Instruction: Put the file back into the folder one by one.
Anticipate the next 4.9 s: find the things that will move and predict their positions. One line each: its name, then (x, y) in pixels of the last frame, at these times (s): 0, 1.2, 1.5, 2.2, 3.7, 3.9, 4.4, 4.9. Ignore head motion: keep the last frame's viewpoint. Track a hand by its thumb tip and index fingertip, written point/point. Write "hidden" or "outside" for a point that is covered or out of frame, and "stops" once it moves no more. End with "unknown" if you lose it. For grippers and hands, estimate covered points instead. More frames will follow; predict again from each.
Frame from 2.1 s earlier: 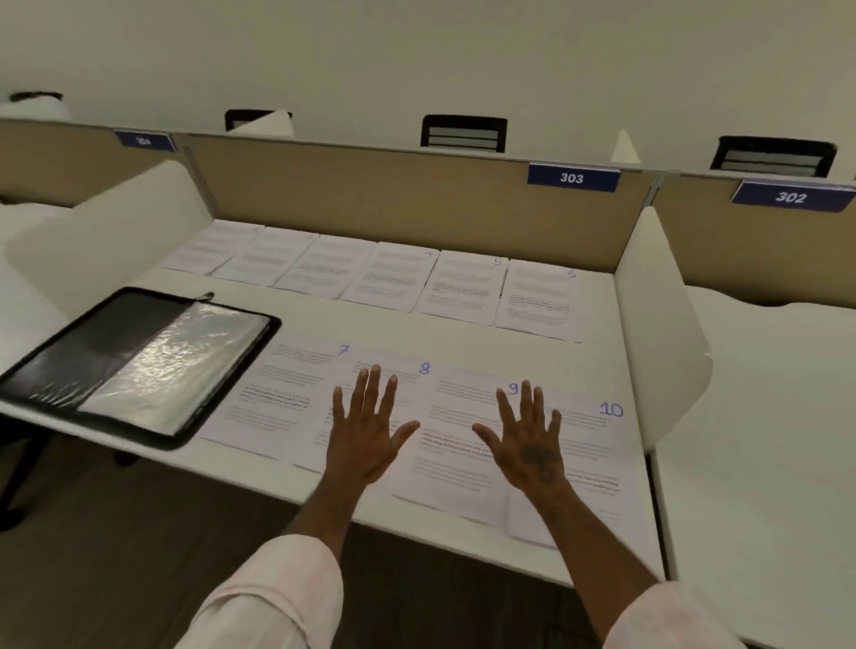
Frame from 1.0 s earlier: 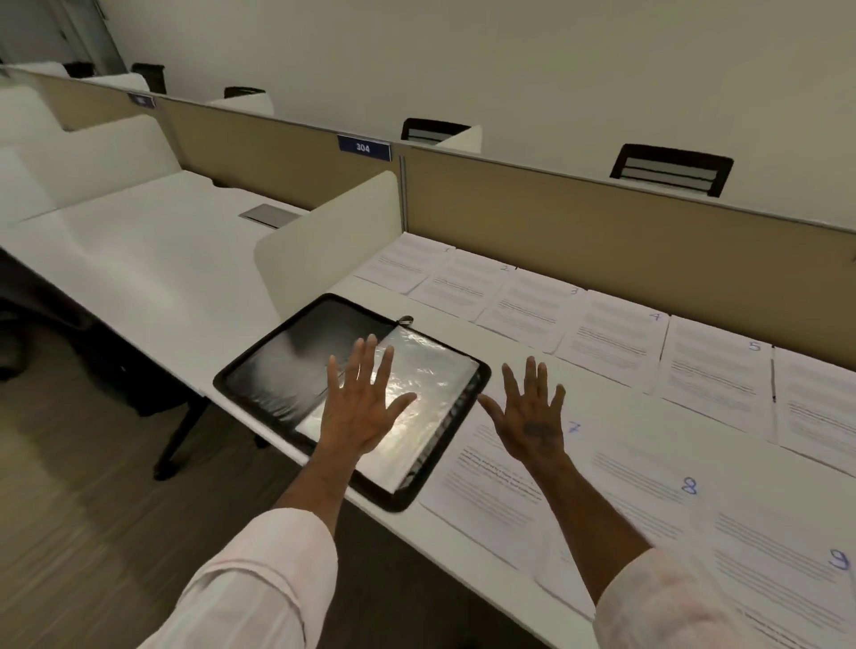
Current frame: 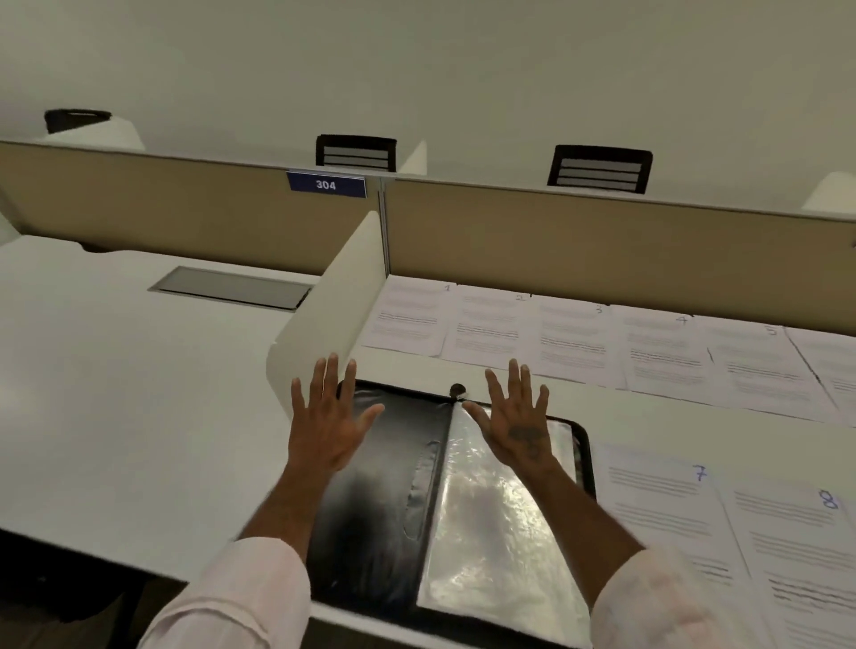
printed sheet numbered 1: (408, 316) (409, 314) (414, 317) (423, 319) (473, 487) (483, 525) (489, 581) (536, 615)
left hand: (380, 411)/(347, 375) (405, 319)/(375, 304) (405, 322)/(374, 305) (395, 302)/(387, 308) (480, 540)/(467, 514) (468, 528)/(442, 491) (482, 559)/(496, 568) (463, 600)/(456, 563)
right hand: (471, 405)/(494, 387) (427, 326)/(457, 324) (432, 333)/(447, 329) (451, 310)/(454, 317) (468, 490)/(473, 499) (489, 513)/(496, 519) (494, 570)/(504, 569) (543, 601)/(547, 604)

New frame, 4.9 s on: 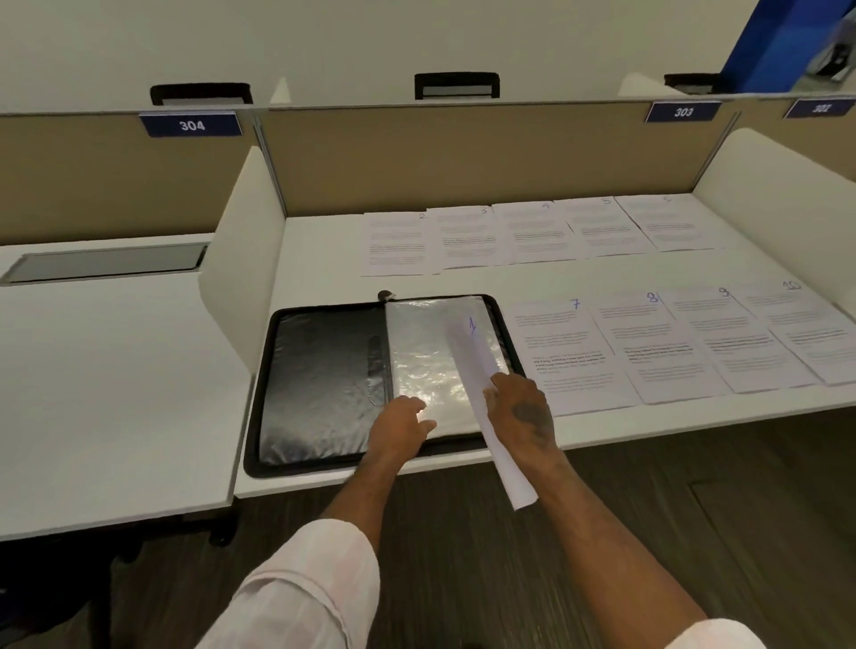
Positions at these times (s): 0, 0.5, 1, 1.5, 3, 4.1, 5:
printed sheet numbered 1: (487, 401) (500, 418) (504, 411) (483, 434) (449, 478) (448, 413) (441, 387)
left hand: (434, 422)/(421, 405) (425, 432)/(423, 433) (441, 413)/(430, 419) (424, 416)/(430, 415) (453, 400)/(447, 404) (424, 432)/(418, 436) (420, 444)/(420, 443)
right hand: (489, 382)/(493, 389) (499, 397)/(502, 396) (513, 393)/(514, 389) (484, 440)/(482, 420) (481, 432)/(479, 424) (492, 444)/(495, 434) (488, 414)/(493, 411)

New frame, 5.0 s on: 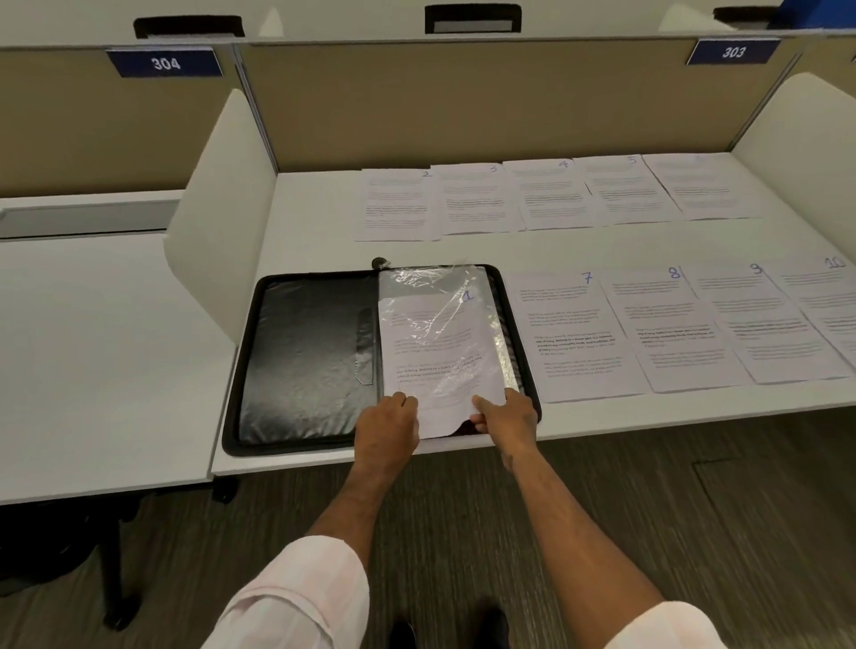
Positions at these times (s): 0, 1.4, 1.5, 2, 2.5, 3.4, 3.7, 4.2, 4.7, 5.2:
printed sheet numbered 1: (436, 361) (431, 322) (423, 318) (330, 323) (336, 342) stops
clear plastic folder sleeve: (439, 341) (433, 329) (424, 326) (331, 333) (334, 351) stops
left hand: (406, 427)/(406, 426) (440, 404)/(440, 368) (441, 411)/(434, 360) (264, 386)/(235, 350) (251, 438)/(258, 436) (346, 226)/(321, 199) (360, 202)/(337, 182) (387, 206)/(373, 199) (369, 202)/(341, 202) (373, 211)/(345, 206)
right hand: (479, 398)/(486, 395) (470, 372)/(485, 332) (446, 368)/(457, 319) (367, 401)/(370, 359) (392, 455)/(409, 407) (406, 239)/(429, 250) (409, 212)/(429, 226) (400, 207)/(414, 209) (398, 204)/(414, 198) (406, 203)/(423, 204)

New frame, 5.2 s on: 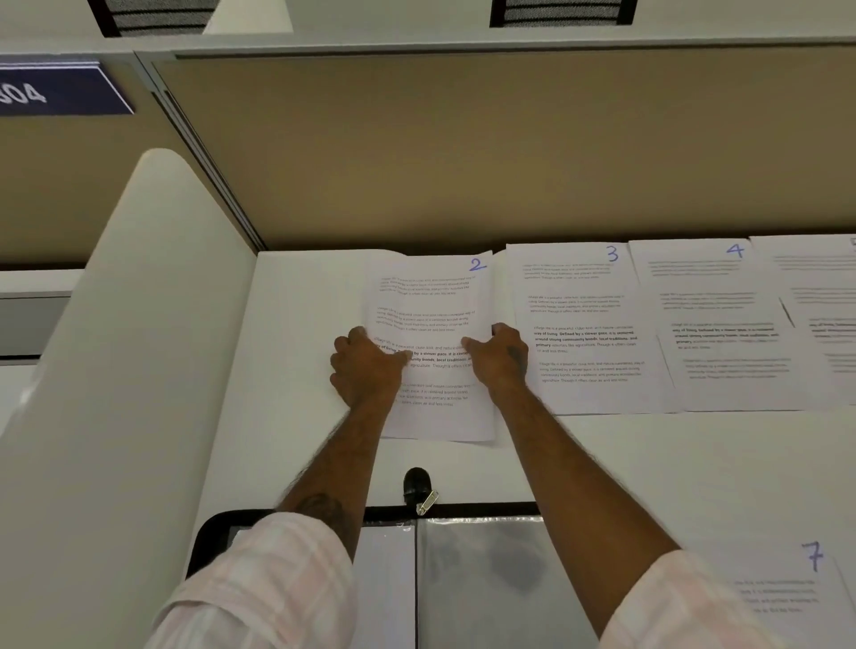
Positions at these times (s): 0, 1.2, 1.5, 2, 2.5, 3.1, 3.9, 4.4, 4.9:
printed sheet numbered 2: (431, 348) outside outside outside outside outside outside outside outside
clear plastic folder sleeve: (495, 586) (495, 586) (495, 586) (495, 586) (495, 586) (514, 586) (509, 581) stops
left hand: (409, 351)/(363, 334) outside outside outside outside outside outside outside outside
right hand: (467, 337)/(494, 327) outside outside outside outside outside outside outside outside

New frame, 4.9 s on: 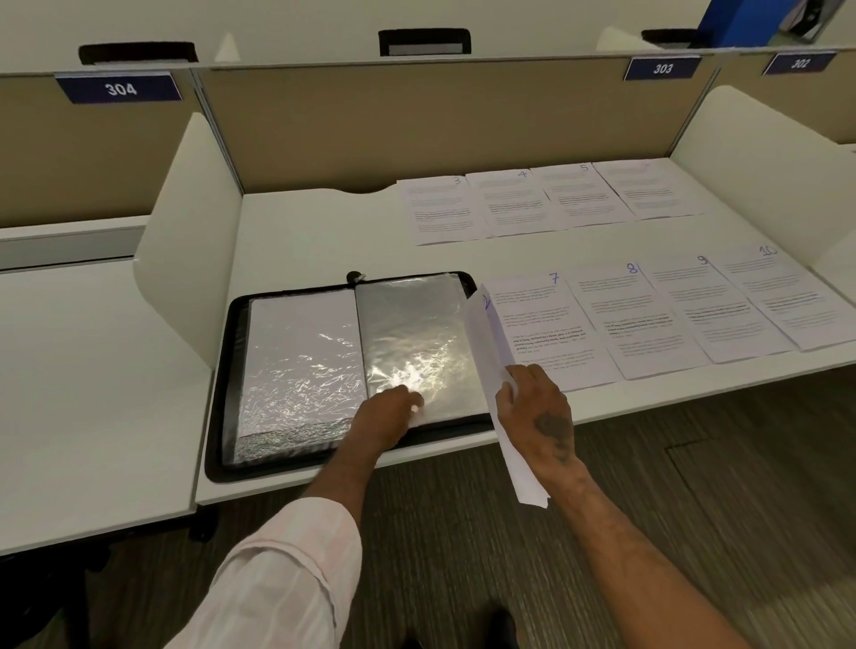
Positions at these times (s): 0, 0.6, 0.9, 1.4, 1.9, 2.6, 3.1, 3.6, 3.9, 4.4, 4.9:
printed sheet numbered 2: (500, 396) (435, 418) (463, 432) (466, 467) (442, 485) (446, 479) (438, 441) (441, 444) (434, 403) (432, 399) (419, 366)
left hand: (409, 410)/(418, 404) (394, 388)/(400, 388) (412, 382)/(410, 391) (417, 395)/(407, 396) (433, 391)/(426, 387) (455, 398)/(455, 388) (443, 409)/(444, 392) (411, 408)/(408, 407) (413, 418)/(406, 419) (410, 423)/(404, 423) (407, 426)/(405, 425)
right hand: (504, 387)/(508, 376) (444, 476)/(437, 451) (477, 509)/(474, 477) (437, 449)/(438, 433) (458, 437)/(463, 421) (475, 423)/(468, 441) (479, 390)/(478, 406) (478, 471)/(475, 460) (470, 419)/(474, 415) (476, 449)/(478, 442) (467, 401)/(471, 390)

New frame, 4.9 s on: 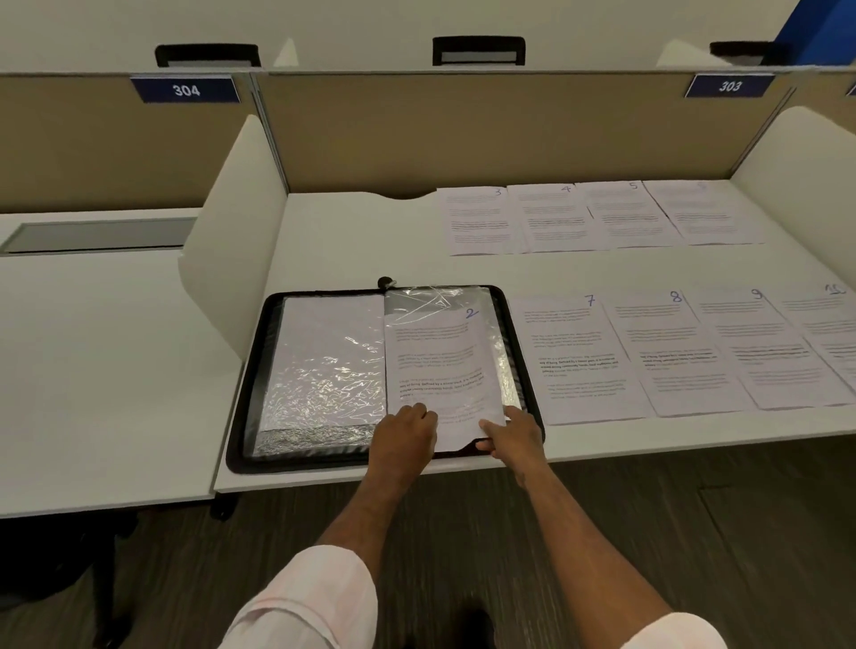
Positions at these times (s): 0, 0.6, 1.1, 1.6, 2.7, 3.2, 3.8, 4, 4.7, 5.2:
printed sheet numbered 2: (441, 377) (440, 363) (440, 358) (429, 339) (316, 346) stops
clear plastic folder sleeve: (447, 360) (445, 361) (446, 361) (430, 346) (333, 368) (310, 353) stops
left hand: (422, 440)/(420, 440) (445, 436)/(437, 423) (435, 427)/(434, 415) (461, 409)/(451, 362) (245, 446)/(252, 445) (343, 339)/(311, 297) (451, 233)/(425, 209) (465, 220)/(441, 199) (469, 234)/(458, 222) (448, 228)/(427, 222)
right hand: (485, 422)/(490, 411) (486, 396)/(500, 427) (490, 410)/(503, 437) (463, 390)/(471, 408) (405, 468)/(421, 425) (427, 343)/(455, 308) (509, 232)/(519, 224) (510, 219)/(519, 216) (482, 219)/(488, 222) (478, 228)/(491, 228)

